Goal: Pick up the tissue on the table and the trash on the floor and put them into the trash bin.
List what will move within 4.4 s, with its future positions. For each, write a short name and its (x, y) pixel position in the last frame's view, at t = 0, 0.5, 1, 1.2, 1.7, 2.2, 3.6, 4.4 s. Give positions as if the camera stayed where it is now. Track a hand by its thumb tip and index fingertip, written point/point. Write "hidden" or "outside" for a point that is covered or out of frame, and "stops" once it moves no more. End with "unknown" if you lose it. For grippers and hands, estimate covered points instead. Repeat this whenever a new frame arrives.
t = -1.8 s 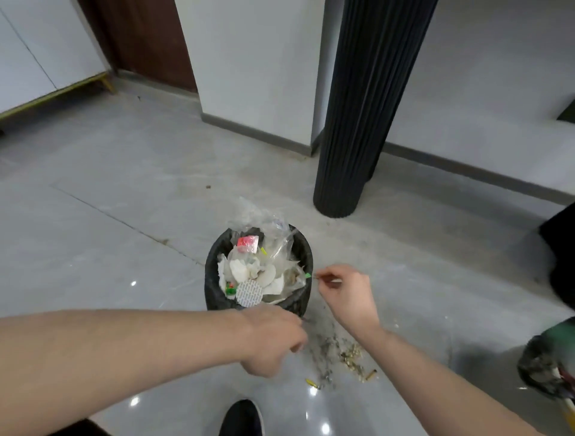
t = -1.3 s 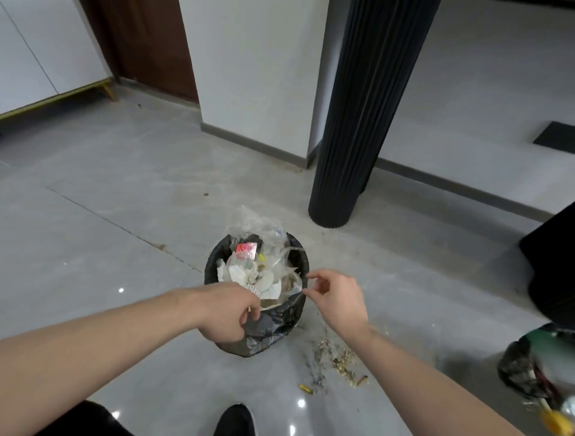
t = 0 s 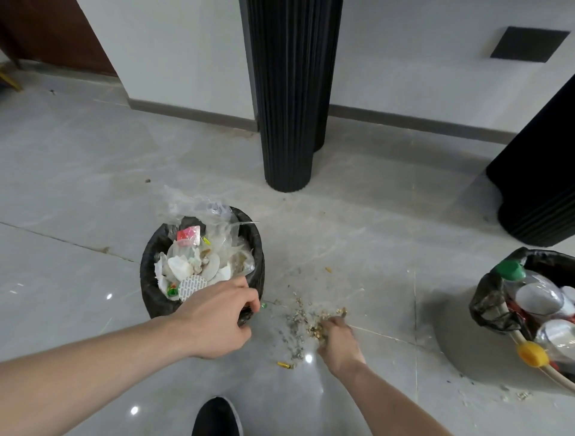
bunch of crumbs and debris: (310, 329) (302, 326) (280, 343) (280, 343) (280, 343) (295, 328) (302, 334) (307, 339)
left hand: (251, 320)/(262, 307) (235, 315)/(247, 305) (200, 285)/(211, 272) (172, 283)/(184, 271) (208, 295)/(220, 283) (233, 309)/(246, 300) (226, 296)/(239, 287) (142, 281)/(133, 265)
right hand: (325, 348)/(320, 325) (322, 344)/(307, 338) (262, 274)/(259, 266) (204, 252)/(198, 242) (312, 328)/(310, 309) (299, 338)/(299, 314) (314, 356)/(299, 353) (267, 285)/(259, 275)

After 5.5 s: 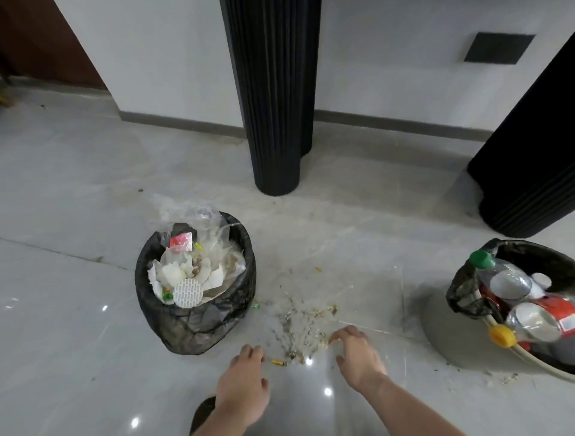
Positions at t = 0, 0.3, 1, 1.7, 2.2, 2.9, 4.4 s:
bunch of crumbs and debris: (302, 333) (302, 333) (302, 348) (303, 350) (302, 349) (282, 344) (303, 336)
small yellow stick scrap: (279, 362) (279, 362) (292, 355) hidden hidden hidden (184, 262)
left hand: (266, 372)/(268, 354) (275, 369)/(279, 352) (293, 353)/(292, 344) (291, 363)/(300, 346) (282, 365)/(293, 345) (183, 246)/(178, 235) (281, 308)/(275, 285)
right hand: (342, 353)/(330, 336) (342, 346)/(326, 333) (317, 351)/(308, 338) (316, 357)/(305, 341) (322, 361)/(310, 357) (228, 236)/(226, 229) (320, 279)/(318, 261)

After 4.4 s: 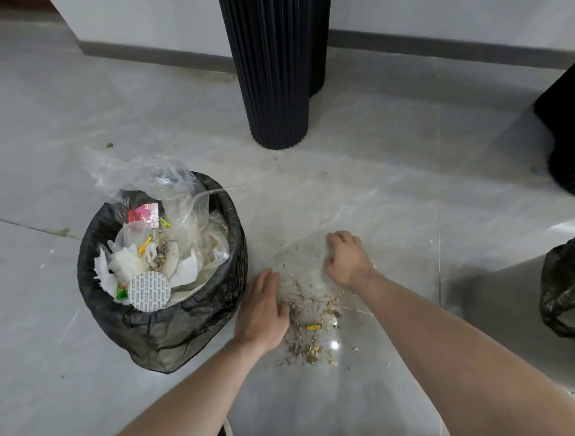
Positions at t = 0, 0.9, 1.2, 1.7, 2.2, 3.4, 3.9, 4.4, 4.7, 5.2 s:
bunch of crumbs and debris: (311, 338) (309, 341) (305, 342) (314, 346) (311, 350) (298, 361) (286, 410) (286, 410) (302, 365) (302, 360)
small yellow stick scrap: (314, 327) (314, 327) (314, 327) (314, 327) (314, 327) (317, 354) (269, 241) (162, 247) stops
small green scrap: (252, 291) (252, 291) (269, 302) (297, 320) hidden hidden hidden (172, 239) stops
left hand: (282, 297)/(275, 267) (291, 324)/(289, 298) (275, 307)/(261, 280) (294, 319)/(302, 281) (289, 355)/(304, 323) (275, 356)/(289, 341) (199, 288)/(210, 286) (231, 344)/(238, 333) (275, 365)/(283, 342) (292, 358)/(303, 348)
right hand: (333, 258)/(331, 235) (338, 337)/(321, 313) (345, 326)/(342, 289) (355, 349)/(343, 312) (344, 367)/(325, 333) (324, 367)/(315, 363) (257, 268)/(254, 257) (295, 299)/(286, 285) (331, 376)/(319, 354) (325, 367)/(307, 362)

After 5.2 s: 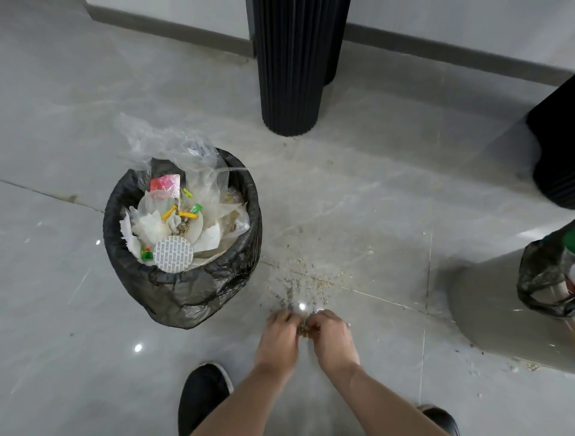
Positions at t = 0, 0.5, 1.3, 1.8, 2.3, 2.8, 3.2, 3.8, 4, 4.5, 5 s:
black-lined bin of paper and plastic waste: (183, 236) (183, 236) (183, 236) (183, 236) (183, 236) (183, 236) (187, 239) (264, 272) (270, 287) (290, 301) (319, 294)
gray bin of plastic bottles: (521, 298) (521, 298) (521, 298) (521, 298) (521, 298) (521, 298) (521, 298) (521, 298) (521, 298) (564, 292) (514, 301)
bunch of crumbs and debris: (304, 329) (308, 343) (294, 368) (304, 339) (298, 329) (303, 322) (303, 322) (303, 322) (303, 322) hidden hidden
left hand: (293, 328)/(303, 320) (287, 336)/(298, 334) (224, 267)/(226, 264) (293, 344)/(298, 330) (282, 336)/(293, 331) (171, 236)/(169, 234) (153, 271)/(118, 246) (220, 305)/(194, 262) (230, 324)/(198, 280) (269, 346)/(219, 298) (301, 349)/(255, 296)
right hand: (323, 338)/(306, 333) (326, 342)/(315, 339) (275, 246)/(267, 243) (320, 354)/(307, 343) (312, 326)/(299, 322) (225, 221)/(222, 219) (297, 258)/(296, 260) (429, 328)/(423, 324) (498, 355)/(489, 357) outside outside

